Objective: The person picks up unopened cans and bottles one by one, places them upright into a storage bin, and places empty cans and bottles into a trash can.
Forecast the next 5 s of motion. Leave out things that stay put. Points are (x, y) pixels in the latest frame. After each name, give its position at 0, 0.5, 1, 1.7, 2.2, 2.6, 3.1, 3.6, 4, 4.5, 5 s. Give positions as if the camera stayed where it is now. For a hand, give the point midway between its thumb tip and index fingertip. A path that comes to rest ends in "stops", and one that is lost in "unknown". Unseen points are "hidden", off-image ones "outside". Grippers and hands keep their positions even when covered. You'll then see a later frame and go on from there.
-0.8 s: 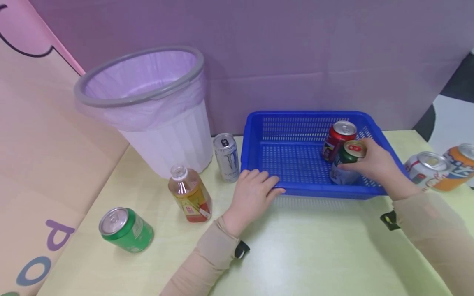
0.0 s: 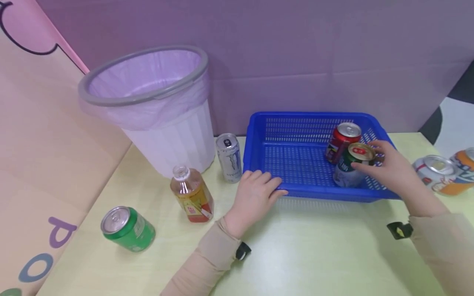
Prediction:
right hand: (362, 153) (371, 160) (368, 169) (384, 169) (407, 164) (435, 154) (459, 155) (460, 164) (440, 169) (429, 169) (430, 170)

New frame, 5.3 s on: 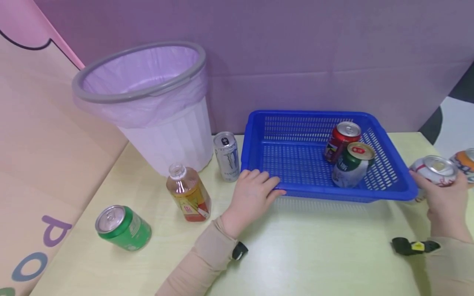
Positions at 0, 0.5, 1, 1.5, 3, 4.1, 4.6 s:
white and red Diet Coke can: (431, 173) (432, 174) (432, 174) (432, 175) (443, 174) (435, 170) (430, 168)
right hand: (430, 170) (427, 171) (426, 170) (427, 171) (451, 162) unknown

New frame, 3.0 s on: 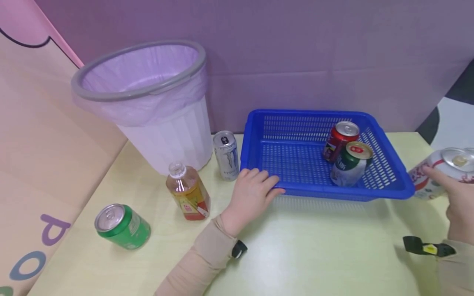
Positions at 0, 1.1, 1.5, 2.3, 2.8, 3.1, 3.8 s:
white and red Diet Coke can: (440, 173) (433, 169) (430, 167) (411, 167) (387, 167) (377, 163) hidden

